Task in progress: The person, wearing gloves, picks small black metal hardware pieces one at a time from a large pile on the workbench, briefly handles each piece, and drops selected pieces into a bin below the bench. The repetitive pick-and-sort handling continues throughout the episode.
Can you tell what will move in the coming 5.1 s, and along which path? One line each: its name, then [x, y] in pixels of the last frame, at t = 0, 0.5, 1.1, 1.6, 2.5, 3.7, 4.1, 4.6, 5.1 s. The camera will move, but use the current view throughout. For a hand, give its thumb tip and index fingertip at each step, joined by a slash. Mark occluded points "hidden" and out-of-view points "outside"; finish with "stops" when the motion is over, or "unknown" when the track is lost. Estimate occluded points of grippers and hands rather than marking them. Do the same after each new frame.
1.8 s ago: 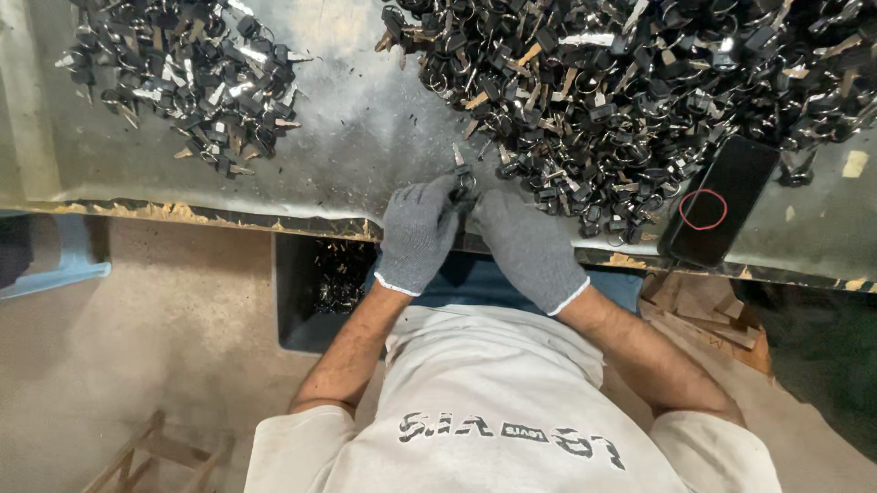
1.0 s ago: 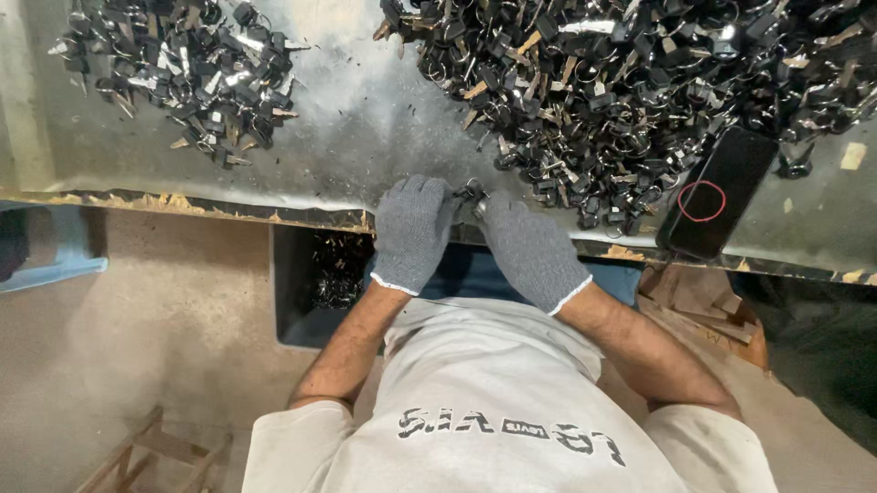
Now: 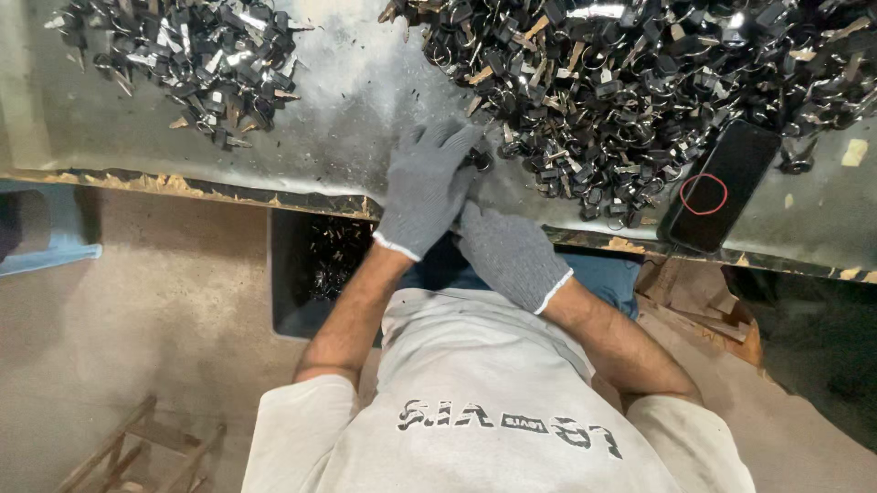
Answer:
small metal trimming tool: [458, 229] [509, 178] [487, 177] [475, 187] [476, 199] [488, 181] [481, 167] [466, 177] [475, 183]
black-headed keys on ring: [478, 159] [457, 171] [468, 163] [467, 165] hidden hidden hidden hidden hidden
left hand: [469, 170]/[476, 129] [471, 181]/[460, 171] [456, 186]/[448, 144] [455, 195]/[454, 178] [490, 101]/[490, 77] [461, 185]/[452, 153] [458, 187]/[451, 150] [450, 185]/[462, 157] [454, 191]/[463, 155]
right hand: [463, 241]/[473, 218] [499, 200]/[518, 184] [484, 189]/[495, 172] [482, 204]/[492, 173] [475, 216]/[486, 175] [490, 196]/[500, 162] [476, 187]/[493, 177] [471, 199]/[479, 179] [466, 203]/[479, 186]

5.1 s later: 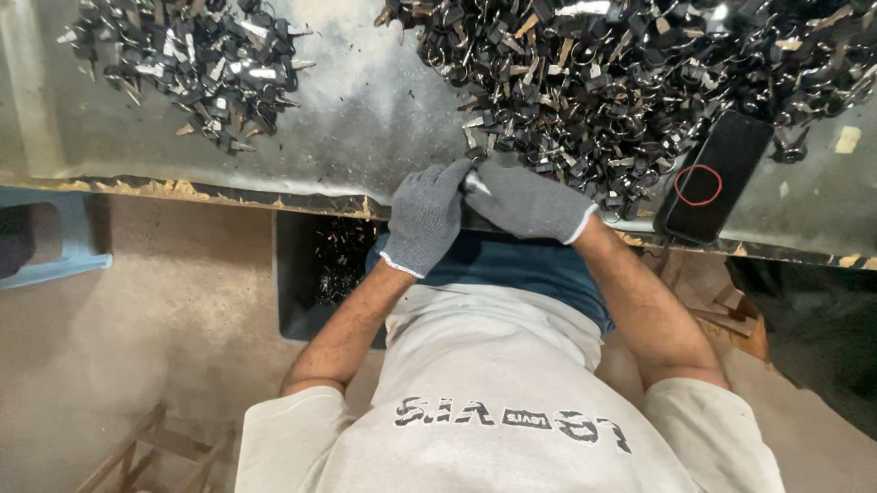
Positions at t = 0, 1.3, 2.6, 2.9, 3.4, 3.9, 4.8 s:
small metal trimming tool: [474, 182] [465, 227] [473, 189] [475, 194] [488, 186] hidden hidden
black-headed keys on ring: hidden hidden hidden hidden [448, 154] [475, 149] [476, 149]
left hand: [453, 190]/[461, 154] [483, 172]/[487, 141] [460, 198]/[455, 194] [463, 130]/[461, 106] [451, 181]/[439, 147] [447, 190]/[459, 161] [448, 190]/[461, 159]
right hand: [466, 202]/[478, 185] [469, 246]/[477, 218] [475, 202]/[485, 186] [469, 204]/[482, 156] [488, 200]/[503, 160] [484, 185]/[491, 177] [478, 188]/[485, 177]

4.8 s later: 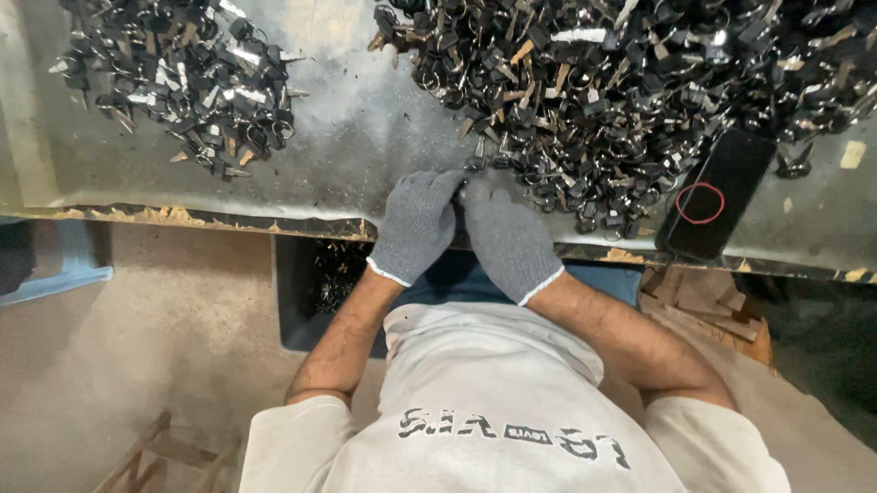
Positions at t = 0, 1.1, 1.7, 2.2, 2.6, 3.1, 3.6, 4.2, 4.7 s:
small metal trimming tool: hidden [471, 200] [463, 240] [473, 197] [474, 201] [475, 206] [481, 213] [479, 207] [486, 212]
black-headed keys on ring: hidden hidden [474, 177] [472, 180] [477, 188] [476, 175] [484, 193] hidden hidden
black-headed keys on ring: hidden hidden hidden hidden hidden hidden hidden [455, 121] [458, 182]
left hand: [447, 206]/[459, 176] [462, 213]/[455, 213] [475, 193]/[469, 165] [459, 205]/[460, 194] [462, 209]/[463, 195] [457, 212]/[469, 184] [468, 221]/[461, 217] [465, 125]/[451, 100] [453, 199]/[445, 166]
right hand: [477, 204]/[483, 193] [470, 219]/[479, 206] [470, 259]/[479, 233] [482, 210]/[489, 172] [494, 200]/[506, 201] [476, 224]/[491, 184] [491, 223]/[503, 206] [475, 227]/[484, 169] [486, 226]/[494, 186]

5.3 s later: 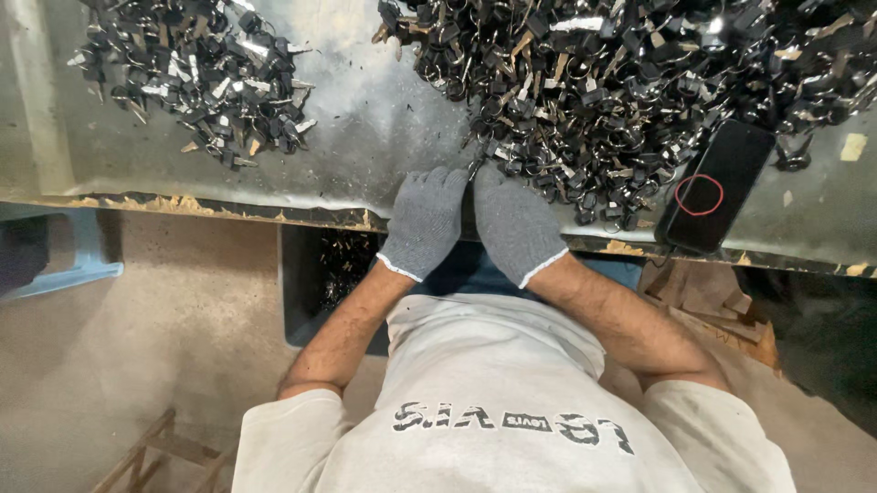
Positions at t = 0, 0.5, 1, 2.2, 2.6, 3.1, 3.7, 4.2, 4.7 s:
small metal trimming tool: hidden hidden [470, 196] hidden [479, 226] [488, 189] [472, 180] stops
black-headed keys on ring: hidden hidden hidden hidden [474, 183] [468, 178] [469, 165] hidden hidden
black-headed keys on ring: hidden hidden hidden hidden hidden hidden hidden [474, 183] [468, 165]
left hand: [457, 195]/[462, 176] [454, 196]/[460, 182] [449, 203]/[451, 163] [466, 215]/[458, 218] [460, 202]/[469, 171] [460, 195]/[456, 182] [452, 186]/[451, 169] [479, 187]/[480, 170] [453, 191]/[453, 178]
right hand: [490, 194]/[494, 181] [489, 196]/[494, 172] [490, 203]/[499, 195] [490, 218]/[498, 217] [477, 246]/[484, 200] [485, 211]/[498, 187] [481, 193]/[486, 176] [494, 226]/[504, 219] [472, 205]/[486, 182]

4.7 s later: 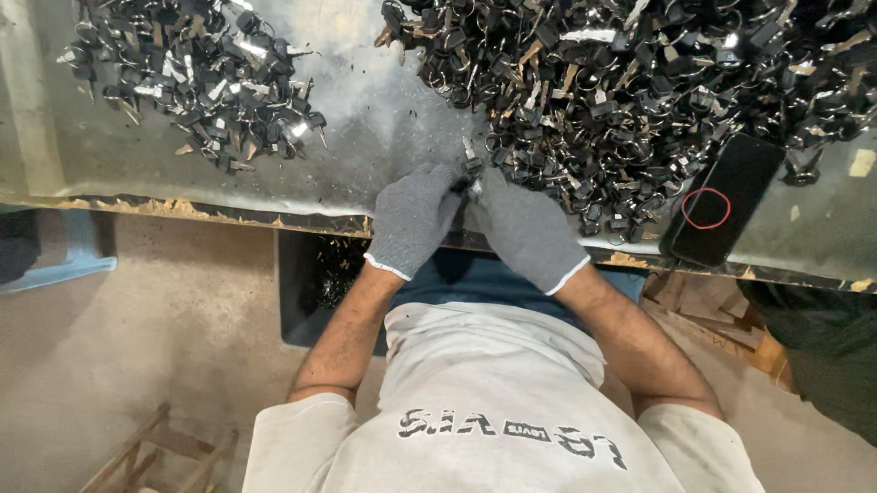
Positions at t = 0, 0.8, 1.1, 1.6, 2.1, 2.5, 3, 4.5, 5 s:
small metal trimming tool: [476, 189] [488, 190] [485, 186] [471, 206] [474, 200] [472, 210] [493, 215] [488, 210] [475, 190]
left hand: [454, 197]/[454, 183] [459, 201]/[461, 186] [459, 200]/[460, 187] [452, 212]/[462, 181] [454, 205]/[454, 185] [450, 212]/[458, 183] [453, 216]/[452, 171] [468, 178]/[468, 140] [462, 194]/[461, 181]
right hand: [473, 211]/[488, 187] [484, 218]/[492, 188] [479, 215]/[488, 191] [488, 217]/[495, 211] [473, 217]/[487, 178] [485, 220]/[493, 213] [488, 228]/[501, 178] [486, 230]/[502, 199] [500, 203]/[505, 161]

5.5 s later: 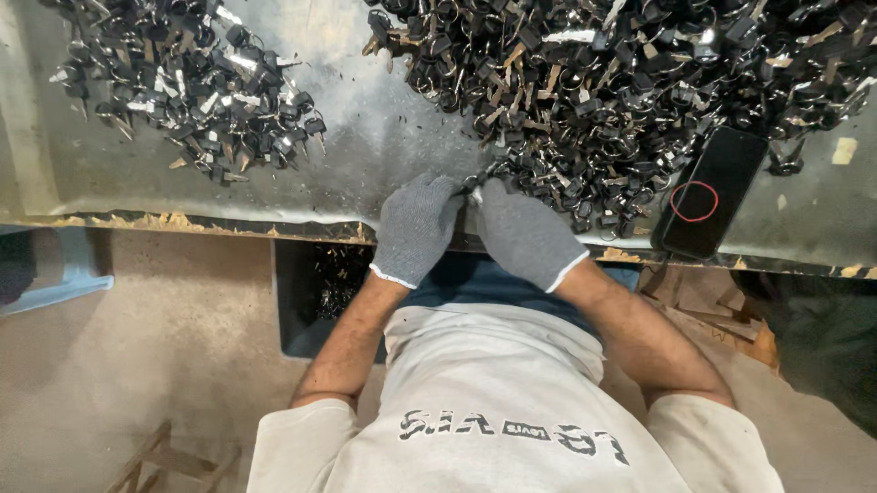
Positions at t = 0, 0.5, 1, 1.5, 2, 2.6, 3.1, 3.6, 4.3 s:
small metal trimming tool: [477, 196] [479, 193] [464, 202] [475, 212] [475, 197] [464, 234] [471, 191] [482, 189] [471, 182]
black-headed keys on ring: hidden hidden hidden hidden hidden [470, 193] [460, 184] [465, 182] [459, 172]
left hand: [457, 202]/[456, 189] [456, 202]/[456, 191] [445, 211]/[461, 180] [455, 213]/[445, 210] [457, 213]/[445, 215] [446, 185]/[475, 151] [448, 202]/[451, 184] [448, 206]/[447, 192] [452, 202]/[455, 184]
right hand: [480, 212]/[496, 203] [479, 212]/[487, 193] [478, 209]/[488, 204] [484, 227]/[492, 213] [484, 215]/[491, 186] [468, 252]/[479, 232] [470, 215]/[479, 169] [480, 213]/[495, 190] [478, 201]/[487, 175]

